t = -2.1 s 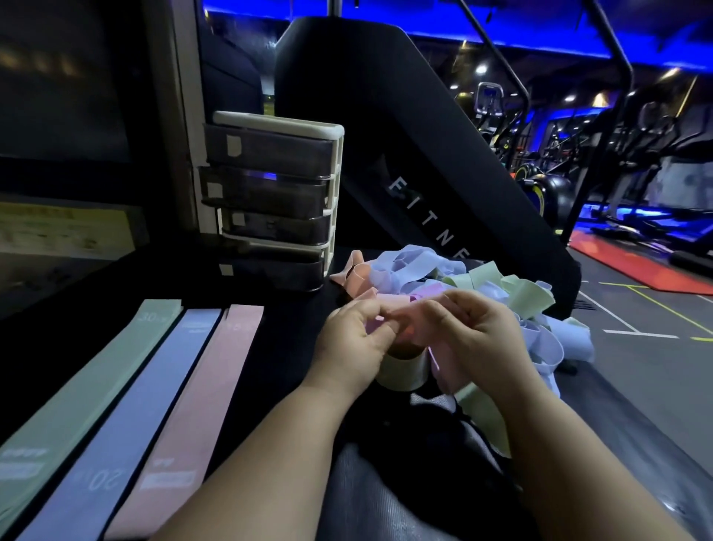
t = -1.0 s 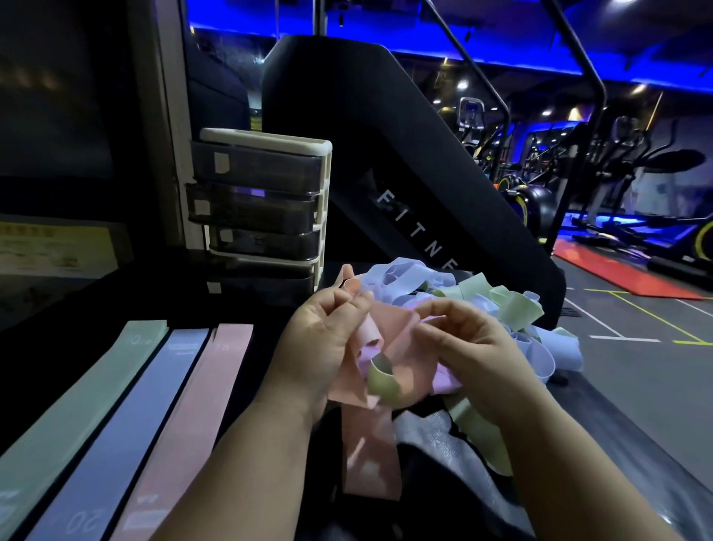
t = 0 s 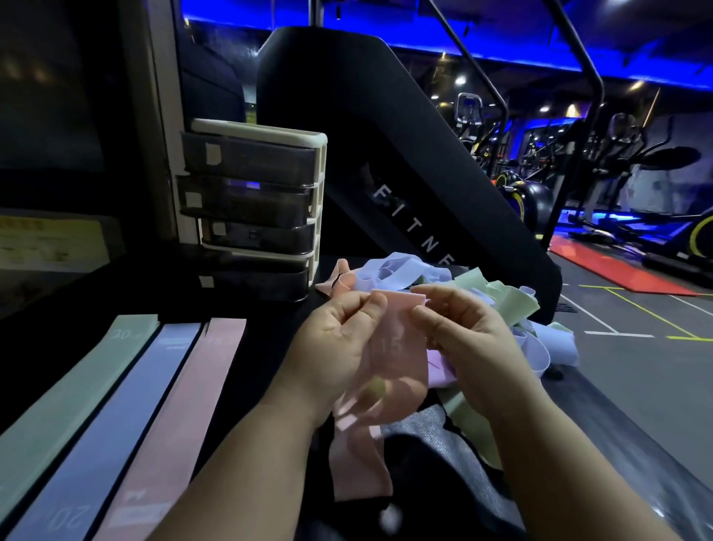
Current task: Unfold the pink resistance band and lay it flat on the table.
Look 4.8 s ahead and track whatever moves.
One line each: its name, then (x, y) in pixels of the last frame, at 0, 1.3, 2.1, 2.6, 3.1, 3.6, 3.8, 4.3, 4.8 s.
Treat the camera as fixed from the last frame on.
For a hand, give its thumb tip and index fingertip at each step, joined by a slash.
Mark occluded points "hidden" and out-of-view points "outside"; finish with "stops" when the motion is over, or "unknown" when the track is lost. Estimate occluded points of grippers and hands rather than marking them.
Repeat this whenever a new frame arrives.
pink resistance band: (379, 385) (473, 344) (483, 359) (483, 371) (488, 373) (473, 350) (459, 361) (334, 394) (190, 413)
left hand: (389, 288)/(399, 307) (390, 387)/(410, 370) (392, 418)/(393, 385) (405, 442)/(420, 427) (442, 446)/(402, 442) (395, 401)/(381, 373) (373, 425)/(375, 425) (202, 507)/(205, 521) (43, 519)/(10, 526)
right hand: (403, 312)/(406, 296) (548, 266)/(543, 270) (580, 284)/(574, 287) (578, 289)/(575, 291) (584, 292)/(577, 296) (572, 290)/(563, 295) (555, 278)/(548, 284) (440, 256)/(451, 260) (273, 300)/(264, 282)

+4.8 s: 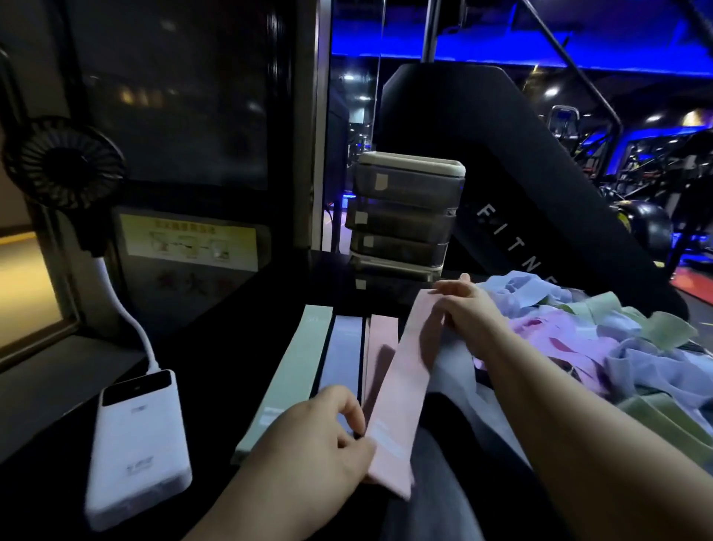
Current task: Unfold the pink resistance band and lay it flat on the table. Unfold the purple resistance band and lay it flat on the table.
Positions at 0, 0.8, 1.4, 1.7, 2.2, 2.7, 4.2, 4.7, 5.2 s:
pink resistance band: (405, 382) (384, 386) hidden hidden hidden (383, 392) (390, 391) stops
purple resistance band: (555, 340) (555, 340) (555, 340) (555, 340) (555, 340) (555, 340) (541, 336) (559, 336) (596, 343)
right hand: (437, 304)/(428, 289) (395, 323)/(396, 304) unknown

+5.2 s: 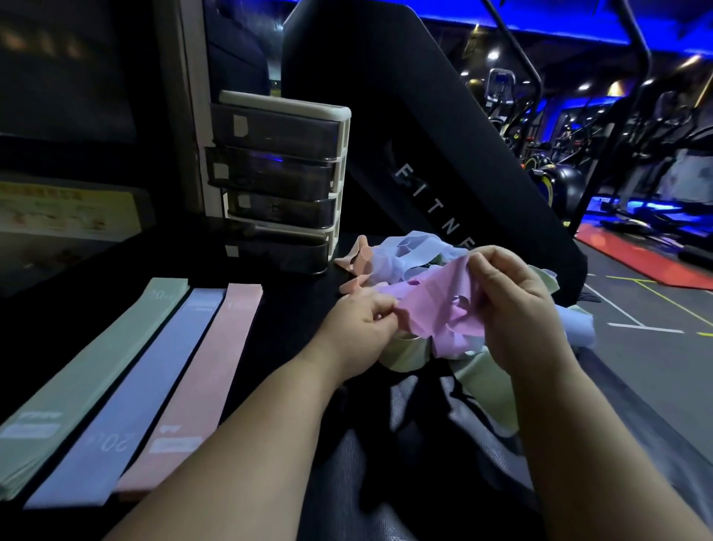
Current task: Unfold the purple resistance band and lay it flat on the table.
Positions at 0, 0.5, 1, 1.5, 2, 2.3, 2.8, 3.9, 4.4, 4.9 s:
purple resistance band: (437, 301) (419, 312) (433, 341) (414, 330) (411, 333) (412, 279) (451, 249) (391, 321) (405, 307) (397, 301)
left hand: (407, 315)/(412, 323) (378, 275)/(392, 270) (387, 287)/(411, 287) (405, 293)/(395, 270) (411, 266)/(407, 284) (430, 314)/(429, 289) (403, 300)/(402, 298) (381, 280)/(387, 281) (388, 315)/(371, 295) (363, 304)/(371, 291)
right hand: (470, 259)/(463, 275) (460, 271)/(461, 300) (404, 308)/(429, 320) (417, 298)/(415, 272) (408, 296)/(412, 296) (424, 241)/(428, 249) (535, 171)/(534, 180) (395, 284)/(395, 292) (405, 276)/(409, 294) (398, 274)/(414, 293)

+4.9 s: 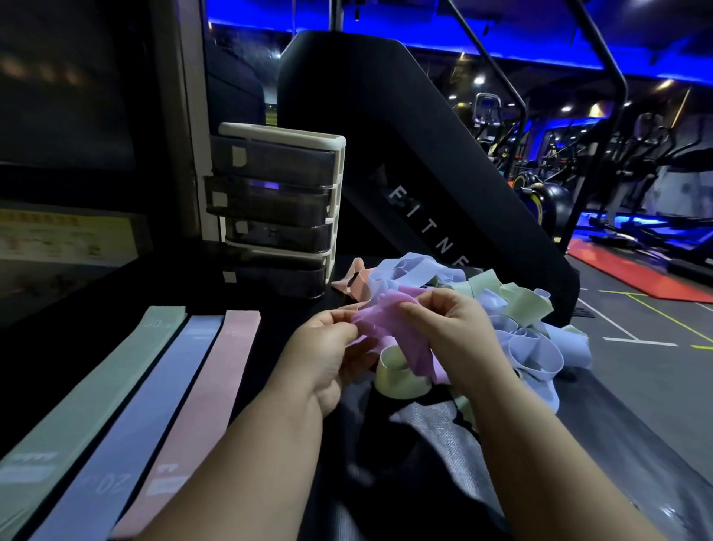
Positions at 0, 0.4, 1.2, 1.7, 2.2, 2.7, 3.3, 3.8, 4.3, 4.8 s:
purple resistance band: (396, 326) (400, 325) (411, 332) (360, 396) (280, 418) (256, 405) (261, 413) stops
left hand: (363, 332)/(370, 319) (361, 311)/(362, 311) (393, 353)/(381, 324) (331, 470)/(319, 449) (255, 501)/(220, 517) (227, 467)/(209, 443) (233, 455)/(214, 445) (230, 469)/(228, 449) (221, 472)/(225, 455) (228, 484)/(234, 445)
right hand: (396, 301)/(412, 321) (411, 293)/(422, 311) (422, 302)/(429, 306) (415, 309)/(397, 289) (335, 299)/(319, 289) (293, 298)/(294, 292) (299, 319)/(281, 307) (285, 326)/(271, 311) (280, 327)/(274, 309) (278, 329)/(269, 321)

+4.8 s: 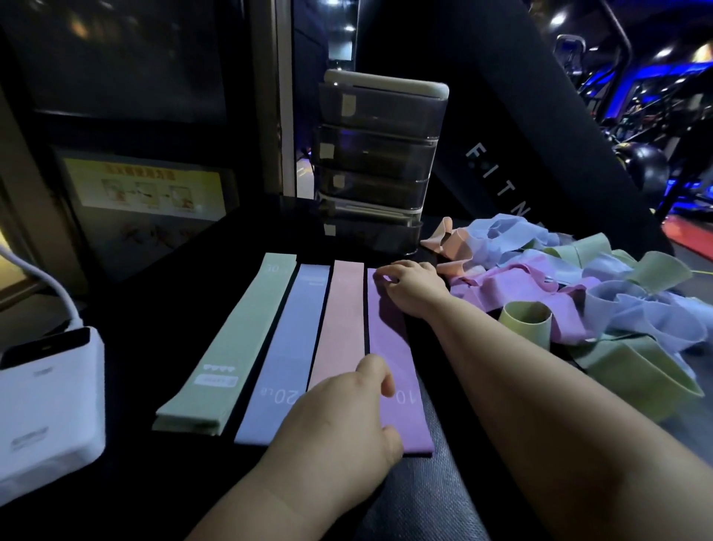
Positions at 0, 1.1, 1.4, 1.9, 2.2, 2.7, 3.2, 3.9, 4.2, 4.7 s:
purple resistance band: (394, 351) (419, 334) stops
purple resistance band: (518, 290) (518, 290) (518, 290) (558, 271) (568, 272) (582, 272) (573, 279) (590, 288) (599, 297) (593, 306)
left hand: (392, 407)/(394, 375) (497, 358)/(474, 346) (475, 320)/(452, 294) (534, 260)/(535, 270) (553, 258)/(565, 260) (535, 254)/(544, 261) (527, 262)/(549, 247) (588, 312)/(551, 264) (568, 278)/(566, 270) (566, 270)/(580, 274)
right hand: (382, 281)/(371, 273) (536, 278)/(521, 268) (540, 283)/(531, 279) (576, 254)/(543, 246) (561, 262)/(571, 275) (603, 250)/(591, 264) (603, 263)/(575, 233) (587, 250)/(595, 265) (589, 247)/(587, 269) (602, 254)/(592, 274)

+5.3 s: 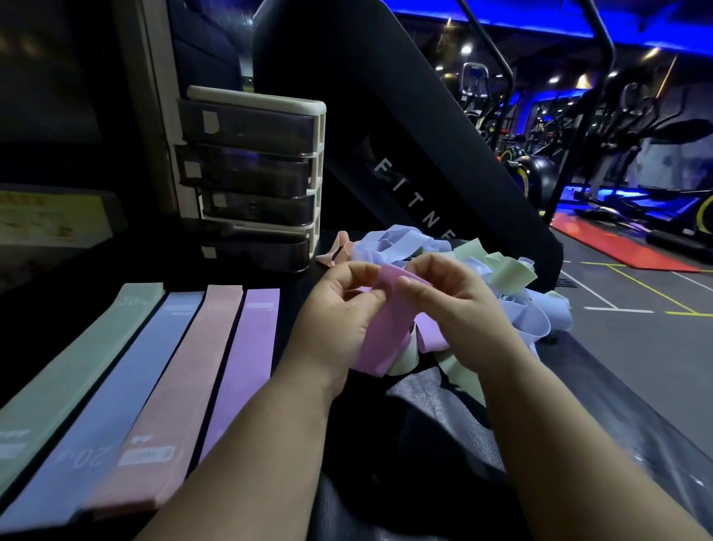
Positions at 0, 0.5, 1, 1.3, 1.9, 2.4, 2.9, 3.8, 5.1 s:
purple resistance band: (388, 321) (394, 304) (397, 311) (406, 295) (447, 263) (429, 287) (443, 323) (407, 318) (396, 298)
left hand: (397, 285)/(394, 277) (396, 273)/(387, 270) (411, 273)/(393, 278) (425, 325)/(406, 270) (375, 299)/(384, 291) (406, 281)/(412, 272) (425, 355)/(416, 321) (415, 275)/(381, 282) (368, 281)/(358, 272)
right hand: (394, 282)/(398, 290) (440, 294)/(401, 253) (420, 281)/(411, 278) (432, 261)/(430, 263) (523, 224)/(523, 227) (522, 227)/(540, 227) (534, 239)/(531, 236) (405, 274)/(419, 291) (409, 274)/(418, 287)

